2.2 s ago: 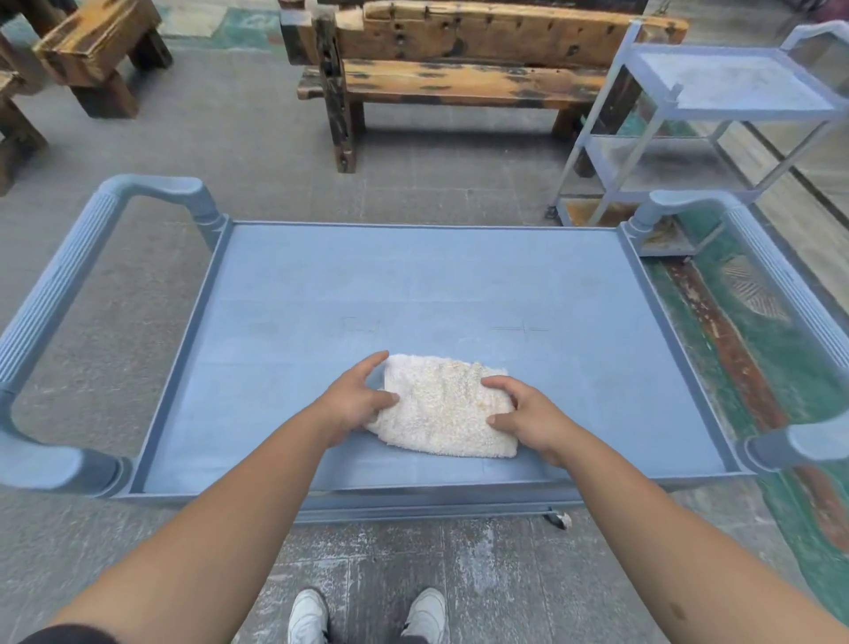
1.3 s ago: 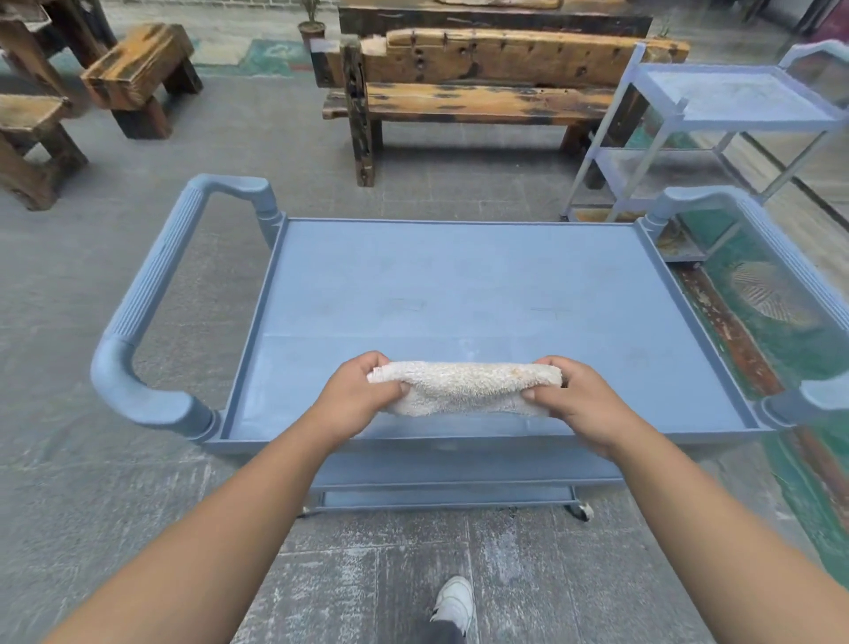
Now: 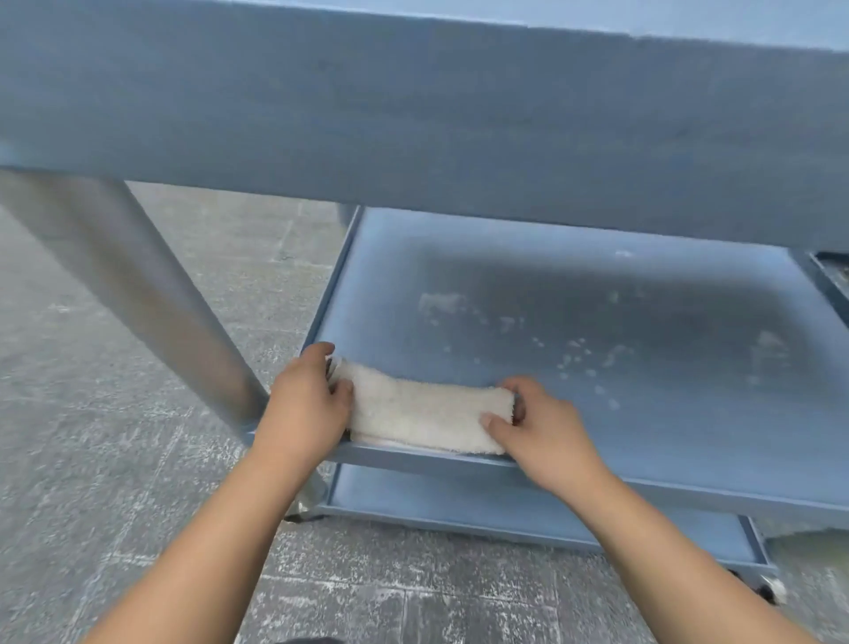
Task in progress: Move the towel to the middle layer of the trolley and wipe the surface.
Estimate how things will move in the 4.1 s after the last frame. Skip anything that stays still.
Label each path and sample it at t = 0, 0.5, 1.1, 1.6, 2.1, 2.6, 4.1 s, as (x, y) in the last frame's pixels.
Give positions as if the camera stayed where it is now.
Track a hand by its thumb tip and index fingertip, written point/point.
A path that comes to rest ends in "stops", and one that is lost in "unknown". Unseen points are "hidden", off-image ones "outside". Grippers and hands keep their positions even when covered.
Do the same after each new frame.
white towel: (424, 413) (413, 412) (371, 404) (381, 414) (378, 407) (410, 293) (656, 321)
left hand: (341, 380)/(328, 346) (327, 388)/(327, 362) (382, 477)/(386, 447) (380, 449)/(384, 446) (384, 438)/(388, 444) (389, 445)/(390, 452) (411, 368)/(394, 315)
right hand: (481, 417)/(493, 392) (469, 421)/(485, 380) (413, 416)/(397, 385) (381, 416)/(343, 403) (366, 409)/(329, 399) (388, 271)/(366, 255) (644, 289)/(636, 287)

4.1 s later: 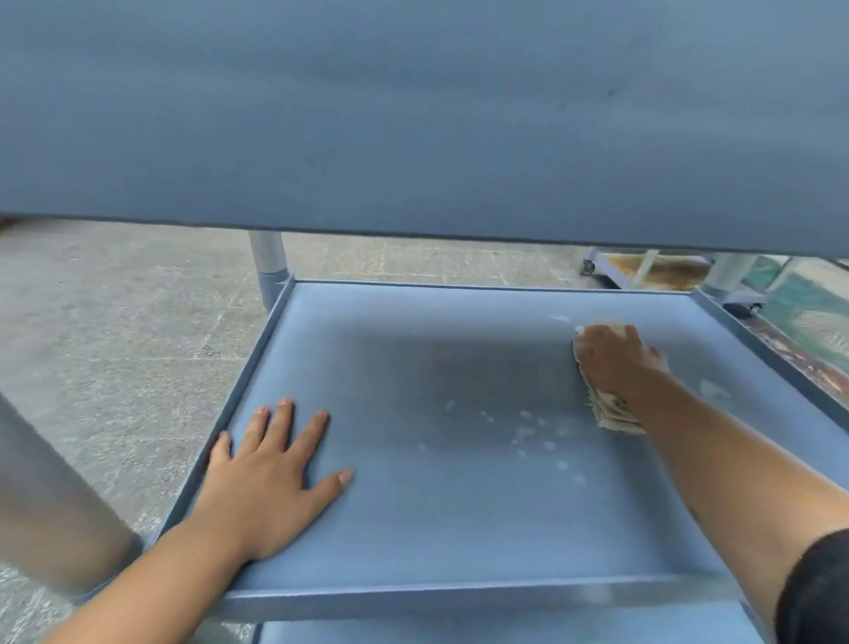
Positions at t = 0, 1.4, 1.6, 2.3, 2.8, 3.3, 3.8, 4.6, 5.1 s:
white towel: (609, 385) (400, 411) (486, 409) (715, 437) (525, 374) (474, 331) (646, 350) (622, 420) (667, 419)
left hand: (347, 471)/(326, 407) (352, 471)/(331, 408) (353, 469)/(332, 407) (494, 466)/(474, 402) (550, 483)/(518, 412) (557, 483)/(527, 406) (576, 498)/(544, 419) stops
right hand: (591, 353)/(582, 352) (365, 405)/(376, 365) (460, 399)/(463, 362) (698, 431)/(694, 404) (504, 344)/(508, 344) (438, 329)/(450, 305) (608, 335)/(624, 324) (605, 405)/(597, 391) (629, 417)/(625, 381)

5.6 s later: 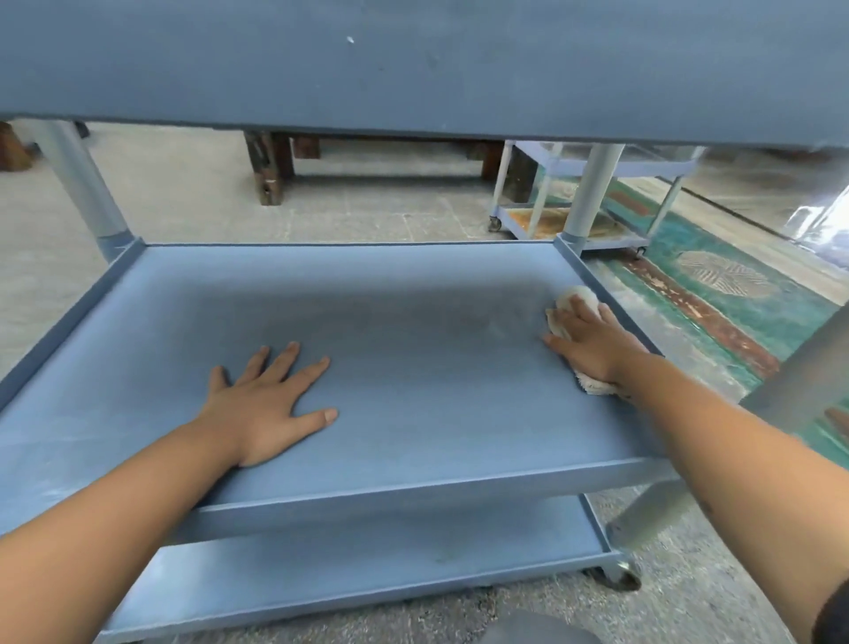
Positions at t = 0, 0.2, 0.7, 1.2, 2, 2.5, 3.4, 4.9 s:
white towel: (584, 340) (581, 341) (513, 349) (618, 343) (526, 374) (643, 372) (163, 370) (359, 338)
left hand: (332, 410)/(327, 357) (389, 388)/(365, 351) (483, 415)/(461, 360) (484, 414)/(461, 359) (486, 413)/(459, 357) (353, 399)/(342, 347) (194, 427)/(121, 351) (199, 422)/(165, 367)
right hand: (543, 339)/(553, 311) (545, 336)/(552, 310) (504, 347)/(489, 319) (616, 347)/(600, 327) (538, 383)/(512, 352) (637, 380)/(618, 353) (148, 384)/(143, 374) (345, 340)/(331, 305)

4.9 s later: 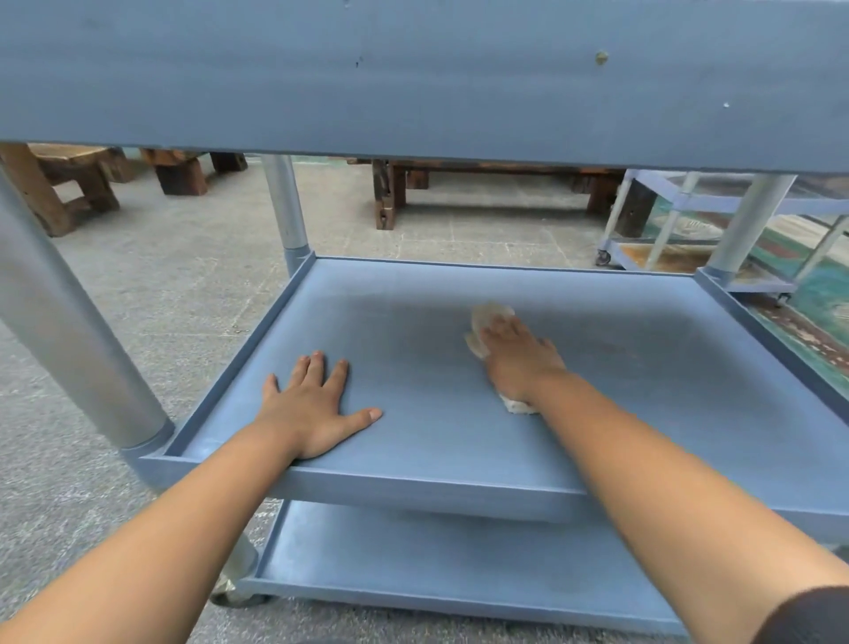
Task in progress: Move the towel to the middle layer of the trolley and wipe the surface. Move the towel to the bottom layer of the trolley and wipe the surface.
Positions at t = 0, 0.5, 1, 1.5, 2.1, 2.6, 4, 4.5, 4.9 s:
white towel: (504, 355) (697, 380) (529, 392) (184, 508) (336, 608) (343, 509) (353, 495) (454, 482) (587, 516)
left hand: (378, 409)/(345, 359) (375, 405)/(342, 355) (341, 380)/(325, 350) (229, 543)/(260, 504) (333, 616)/(345, 568) (327, 601)/(311, 544) (337, 535)/(322, 508) (364, 543)/(335, 503) (348, 548)/(318, 509)
right hand: (492, 355)/(479, 321) (668, 384)/(668, 351) (517, 392)/(496, 359) (222, 548)/(176, 494) (336, 608)/(327, 540) (328, 522)/(341, 480) (330, 500)/(332, 473) (430, 491)/(441, 456) (558, 519)/(574, 484)

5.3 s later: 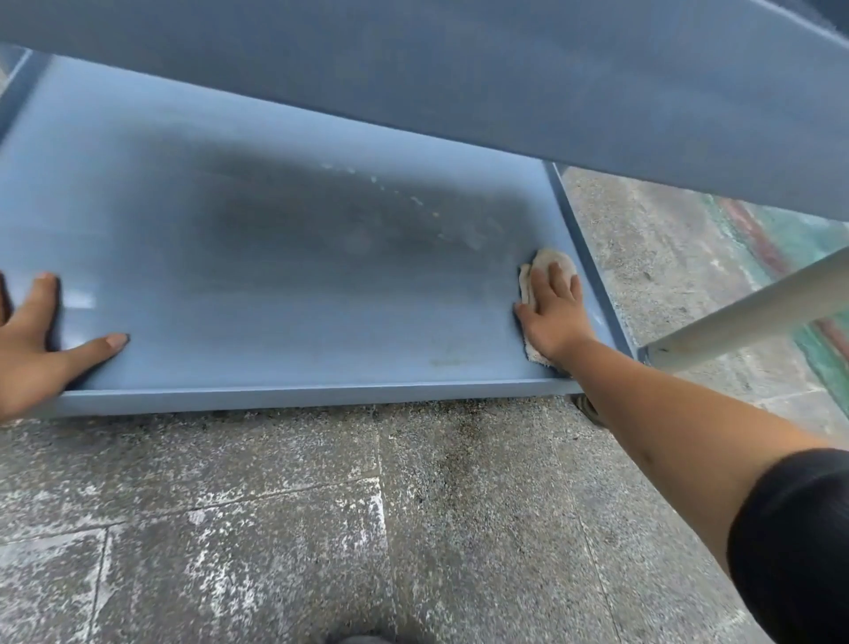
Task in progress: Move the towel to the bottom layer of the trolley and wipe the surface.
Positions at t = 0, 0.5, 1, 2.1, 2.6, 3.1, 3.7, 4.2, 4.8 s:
white towel: (548, 304) (271, 251) (91, 197) (545, 281) (250, 203) (146, 178) (484, 224) (521, 244) (495, 238)
right hand: (518, 304)/(535, 269) (264, 253)/(258, 242) (12, 216)/(47, 152) (526, 268)/(534, 248) (239, 195)/(228, 174) (72, 188)/(102, 152) (441, 214)/(458, 208) (476, 259)/(503, 223) (480, 247)/(480, 211)

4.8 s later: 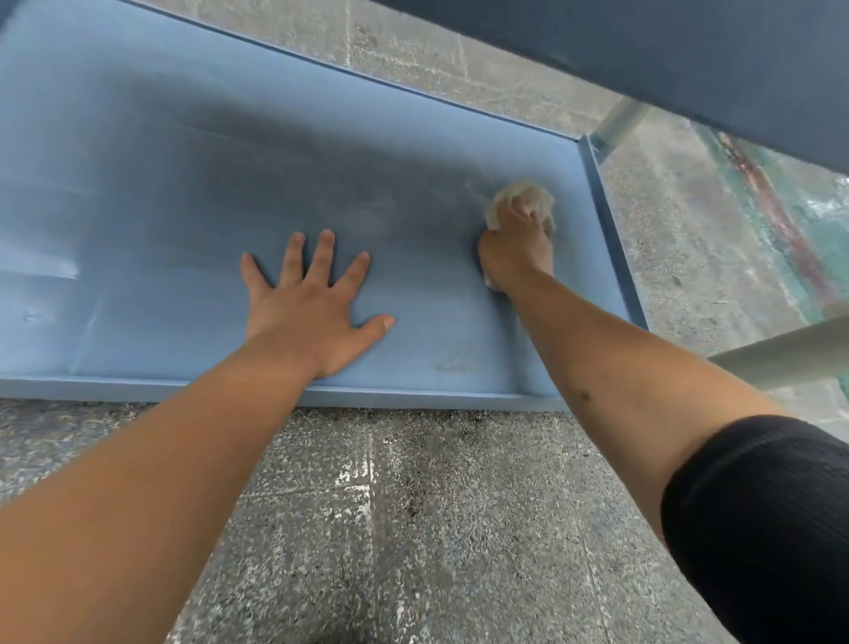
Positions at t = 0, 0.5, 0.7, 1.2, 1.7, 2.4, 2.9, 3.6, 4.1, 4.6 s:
white towel: (517, 231) (475, 228) (580, 258) (492, 210) (315, 214) (523, 243) (82, 203) (44, 338) (474, 355) (552, 351)
left hand: (392, 310)/(364, 246) (390, 312)/(325, 232) (390, 313)/(327, 239) (387, 302)/(328, 232) (205, 278)/(171, 223) (127, 325)/(58, 238) (68, 358)/outside outside unknown
right hand: (501, 239)/(504, 199) (484, 237)/(477, 204) (560, 245)/(576, 219) (461, 186)/(472, 171) (299, 231)/(276, 182) (489, 238)/(511, 211) (63, 230)/(22, 167) (113, 371)/(37, 333) (518, 387)/(481, 350) (586, 377)/(561, 339)

